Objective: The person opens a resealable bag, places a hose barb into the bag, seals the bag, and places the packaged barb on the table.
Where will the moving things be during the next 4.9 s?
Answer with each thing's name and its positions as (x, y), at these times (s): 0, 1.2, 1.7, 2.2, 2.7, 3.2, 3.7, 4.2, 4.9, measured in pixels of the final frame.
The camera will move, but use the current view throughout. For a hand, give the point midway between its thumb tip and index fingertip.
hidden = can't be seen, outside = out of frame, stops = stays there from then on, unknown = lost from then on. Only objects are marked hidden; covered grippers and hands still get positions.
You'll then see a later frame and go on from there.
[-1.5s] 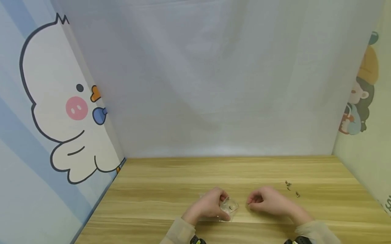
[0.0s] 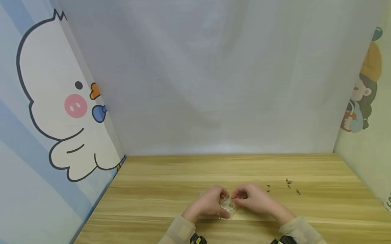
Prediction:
right hand: (228, 196) (238, 187) (253, 179) (259, 183) (262, 187) stops

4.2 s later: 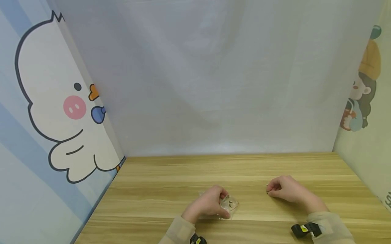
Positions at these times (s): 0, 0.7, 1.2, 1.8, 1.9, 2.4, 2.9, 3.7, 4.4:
small metal hose barb: (268, 192) (268, 193) (268, 193) (264, 193) (264, 193) (255, 197) (247, 202) (235, 203) (231, 202)
right hand: (261, 189) (262, 189) (262, 190) (258, 191) (258, 191) (250, 194) (242, 199) (231, 201) (227, 199)

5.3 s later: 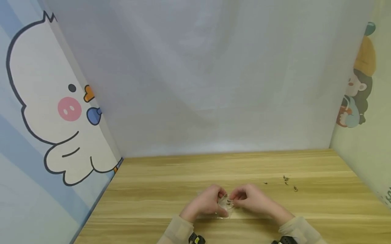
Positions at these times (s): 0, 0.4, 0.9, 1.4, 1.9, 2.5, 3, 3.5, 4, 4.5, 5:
right hand: (227, 197) (230, 197) (235, 197) (242, 193) (251, 185) (259, 179) (258, 179) (258, 180) stops

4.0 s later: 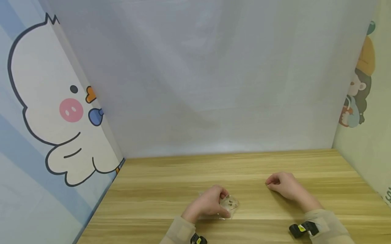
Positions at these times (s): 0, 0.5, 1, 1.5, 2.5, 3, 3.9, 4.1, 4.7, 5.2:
small metal hose barb: (267, 184) (267, 185) (267, 187) (267, 187) (262, 190) (251, 193) (233, 203) (231, 203) stops
right hand: (260, 181) (261, 182) (261, 183) (261, 183) (256, 186) (247, 190) (229, 199) (227, 200) stops

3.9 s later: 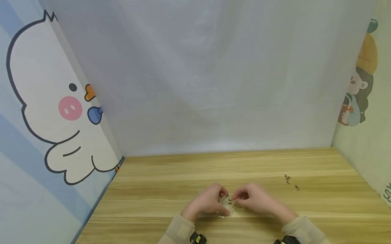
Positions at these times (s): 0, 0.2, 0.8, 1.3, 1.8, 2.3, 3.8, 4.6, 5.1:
right hand: (229, 197) (226, 197) (224, 196) (225, 195) (225, 195) (236, 189) (289, 185) stops

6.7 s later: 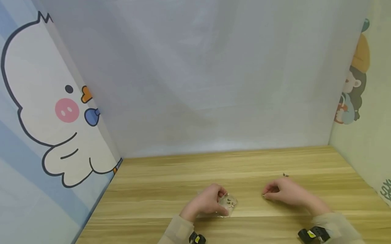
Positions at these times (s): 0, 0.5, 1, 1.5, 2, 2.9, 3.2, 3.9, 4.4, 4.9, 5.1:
small metal hose barb: (263, 195) (248, 197) (241, 198) (237, 200) (232, 200) (230, 200) hidden hidden hidden hidden hidden
right hand: (257, 192) (243, 194) (237, 196) (233, 196) (229, 197) (227, 197) (227, 197) (231, 194) (243, 189) (264, 181) (270, 178)

